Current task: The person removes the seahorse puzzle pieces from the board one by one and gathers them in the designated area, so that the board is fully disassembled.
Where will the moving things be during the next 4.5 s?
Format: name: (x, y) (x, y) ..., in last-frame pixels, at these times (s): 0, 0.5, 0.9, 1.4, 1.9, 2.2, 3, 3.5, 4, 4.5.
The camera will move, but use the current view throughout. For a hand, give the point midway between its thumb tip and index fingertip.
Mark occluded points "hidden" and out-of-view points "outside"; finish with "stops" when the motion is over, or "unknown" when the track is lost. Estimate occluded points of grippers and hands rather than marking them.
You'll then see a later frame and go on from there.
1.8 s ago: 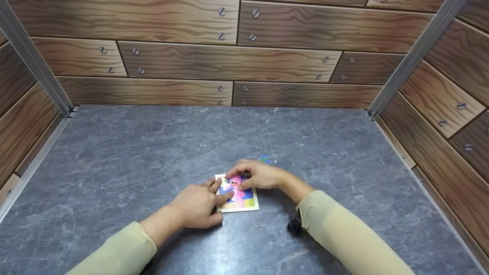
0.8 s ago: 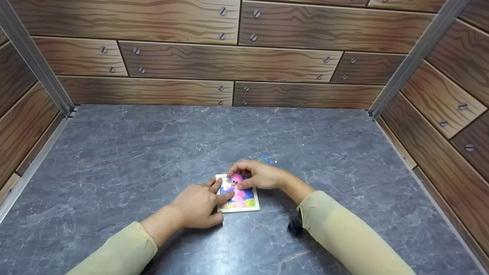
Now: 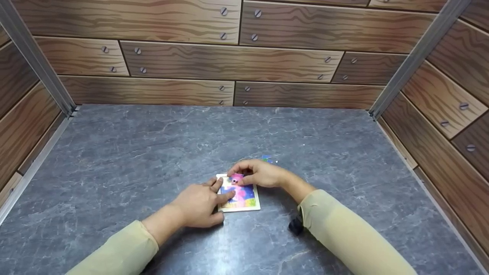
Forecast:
pink seahorse head puzzle piece: (237, 179) (237, 179) (237, 177) (241, 168) (251, 164) (259, 161) (275, 155) (281, 155) stops
right hand: (240, 182) (240, 181) (240, 178) (245, 169) (257, 166) (265, 163) (281, 156) (286, 158) stops

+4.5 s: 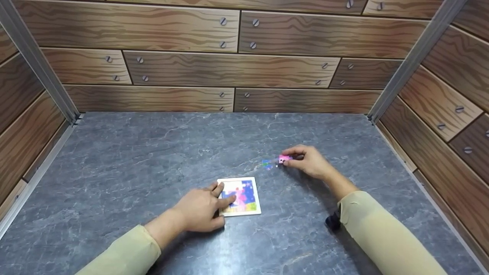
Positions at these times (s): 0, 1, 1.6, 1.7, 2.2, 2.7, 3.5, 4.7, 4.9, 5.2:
right hand: (289, 162) (291, 164) (290, 166) (290, 166) (291, 166) (296, 158) (264, 171) (252, 189) stops

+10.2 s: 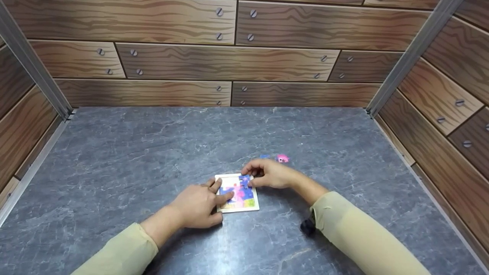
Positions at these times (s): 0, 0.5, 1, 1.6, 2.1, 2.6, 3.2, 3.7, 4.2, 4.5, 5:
dark blue dotted corner puzzle piece: (245, 180) (245, 180) (245, 178) (247, 172) (263, 162) (279, 156) (294, 154) (297, 155) stops
right hand: (252, 182) (252, 182) (253, 181) (256, 175) (271, 166) (287, 160) (301, 156) (305, 157) stops

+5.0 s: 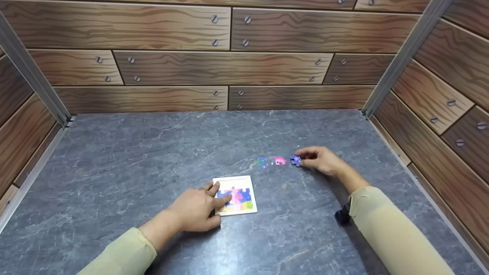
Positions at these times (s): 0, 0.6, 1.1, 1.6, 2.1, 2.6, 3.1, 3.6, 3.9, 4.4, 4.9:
right hand: (304, 161) (304, 162) (304, 162) (303, 162) (304, 162) (303, 162) (304, 162) (304, 162) (305, 159) (306, 153) (290, 155)

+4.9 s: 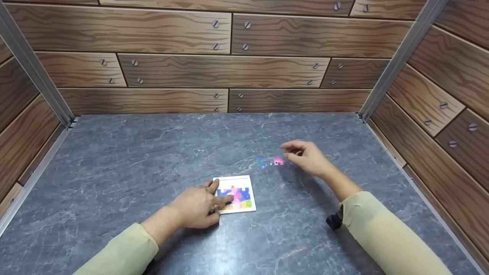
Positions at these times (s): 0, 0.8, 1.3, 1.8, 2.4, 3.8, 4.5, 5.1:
right hand: (288, 155) (239, 185) (236, 193) stops

